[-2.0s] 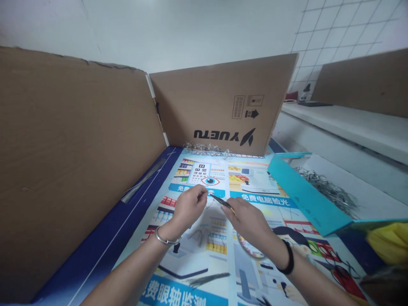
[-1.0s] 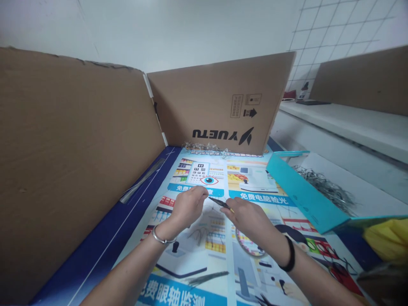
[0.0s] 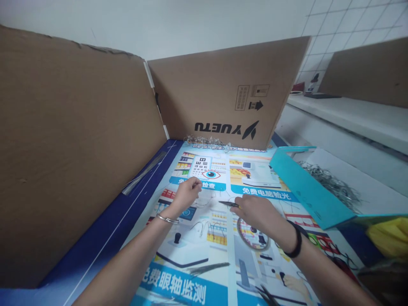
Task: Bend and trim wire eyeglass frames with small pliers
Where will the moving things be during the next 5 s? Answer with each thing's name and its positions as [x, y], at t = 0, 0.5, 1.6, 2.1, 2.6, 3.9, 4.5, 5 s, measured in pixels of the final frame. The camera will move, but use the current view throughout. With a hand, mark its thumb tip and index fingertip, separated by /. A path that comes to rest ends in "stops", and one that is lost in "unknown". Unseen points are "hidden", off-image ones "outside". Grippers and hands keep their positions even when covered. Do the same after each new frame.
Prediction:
small yellow-handled pliers: [236, 205] [246, 192] stops
thin wire eyeglass frame: [205, 192] [207, 194] [217, 197] [221, 202] stops
left hand: [200, 186]/[201, 188] [202, 189]/[204, 190] [209, 195]/[212, 199] [216, 202]/[220, 206] [216, 203]/[219, 206] [221, 202]/[222, 207] [215, 203]/[217, 206] [214, 202]/[217, 206]
right hand: [234, 208]/[240, 210] [244, 195]/[250, 193] [234, 197]/[233, 191] [226, 201]/[224, 205] [225, 203]/[225, 210] [225, 204]/[226, 211] [224, 203]/[222, 207] [226, 204]/[225, 208]

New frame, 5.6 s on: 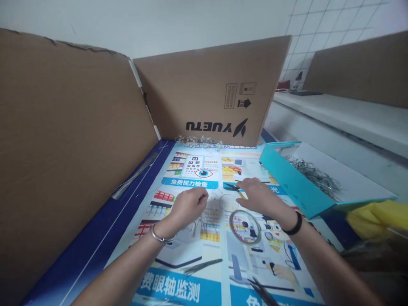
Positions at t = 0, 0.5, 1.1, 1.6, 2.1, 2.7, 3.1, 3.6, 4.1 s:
small yellow-handled pliers: [237, 189] [238, 189] [240, 178] [221, 193] [221, 192] [222, 193] [223, 193] [221, 197] [223, 197]
thin wire eyeglass frame: [212, 198] [210, 198] [208, 193] [202, 188] [202, 187] [202, 187] [203, 187] [203, 193] [201, 192]
left hand: [202, 198]/[206, 201] [201, 197]/[205, 199] [199, 193]/[202, 195] [196, 189]/[199, 188] [198, 187]/[199, 189] [198, 189]/[200, 191] [200, 189]/[202, 191] [195, 190]/[202, 192] [192, 186]/[196, 189]
right hand: [238, 199]/[235, 188] [243, 196]/[237, 187] [236, 180]/[239, 181] [219, 195]/[223, 198] [219, 195]/[222, 197] [219, 195]/[223, 198] [220, 195]/[223, 197] [220, 202]/[225, 201] [221, 201]/[226, 199]

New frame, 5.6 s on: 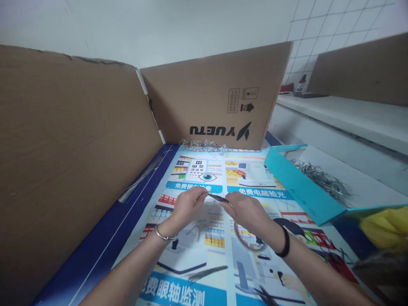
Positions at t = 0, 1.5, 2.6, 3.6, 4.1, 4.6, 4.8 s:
left hand: [205, 194]/[208, 196] [202, 199]/[203, 203] [204, 200]/[205, 206] [202, 198]/[204, 203] stops

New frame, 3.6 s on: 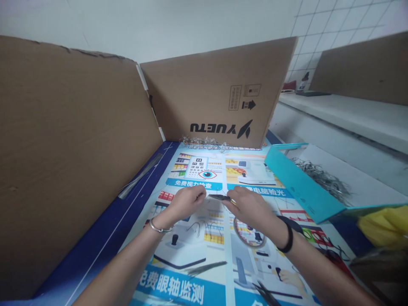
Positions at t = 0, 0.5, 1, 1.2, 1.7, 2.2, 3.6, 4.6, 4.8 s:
small yellow-handled pliers: [228, 199] [227, 197] [225, 196] [225, 195] [224, 196] [224, 198] [228, 200] [244, 190] [247, 188]
thin wire eyeglass frame: [208, 196] [208, 193] [210, 193] [210, 193] [209, 192] [209, 194] [208, 199] [216, 202] [214, 205]
left hand: [202, 195]/[204, 200] [202, 194]/[205, 198] [206, 194]/[206, 197] [206, 194]/[206, 198] [207, 196]/[208, 200] [203, 197]/[206, 202] [201, 199]/[201, 205] [207, 202]/[210, 209] [208, 205]/[211, 210]
right hand: [226, 202]/[230, 201] [225, 199]/[229, 199] [224, 199]/[230, 199] [224, 199]/[230, 199] [224, 200]/[229, 200] [225, 201]/[230, 202] [227, 204]/[232, 201] [231, 195]/[231, 197] [218, 206]/[217, 210]

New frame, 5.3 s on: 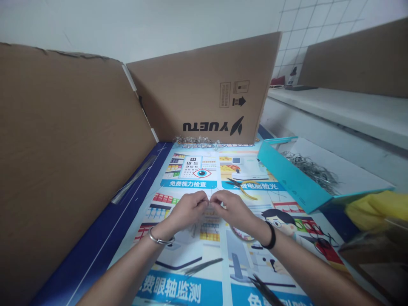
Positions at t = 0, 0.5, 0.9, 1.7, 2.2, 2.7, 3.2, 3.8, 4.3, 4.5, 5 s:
left hand: [205, 203]/[206, 210] [205, 201]/[207, 207] [206, 202]/[207, 210] [205, 201]/[208, 208] [205, 201]/[207, 207] [209, 199]/[207, 203] [212, 204]/[216, 206] [208, 195]/[210, 197] [209, 200]/[213, 198] [209, 201]/[212, 194] [210, 197]/[209, 192]
right hand: [215, 204]/[211, 207] [217, 203]/[215, 204] [218, 203]/[214, 204] [219, 204]/[215, 205] [219, 205]/[216, 205] [217, 202]/[216, 203] [217, 204]/[219, 207] [243, 195]/[239, 182] [216, 203]/[212, 204] [215, 203]/[212, 204] [217, 199]/[211, 201]

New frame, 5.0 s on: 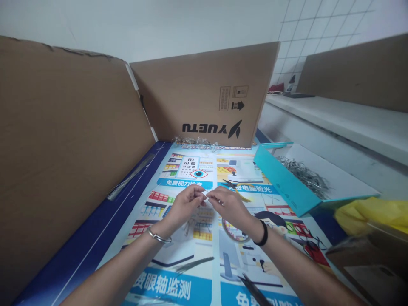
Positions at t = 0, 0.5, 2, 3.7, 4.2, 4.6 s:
small yellow-handled pliers: [234, 186] [234, 186] [234, 186] [235, 184] [216, 186] [216, 189]
thin wire eyeglass frame: [205, 196] [207, 198] [206, 199] [205, 196] [196, 187] [199, 187]
left hand: [205, 196]/[204, 191] [202, 200]/[207, 200] [201, 198]/[204, 201] [198, 196]/[201, 200] [193, 186]/[193, 191] [194, 185]/[194, 192]
right hand: [212, 198]/[206, 200] [212, 199]/[209, 204] [210, 205]/[209, 203] [241, 188]/[240, 187] [215, 193]/[217, 187] [214, 193]/[217, 189]

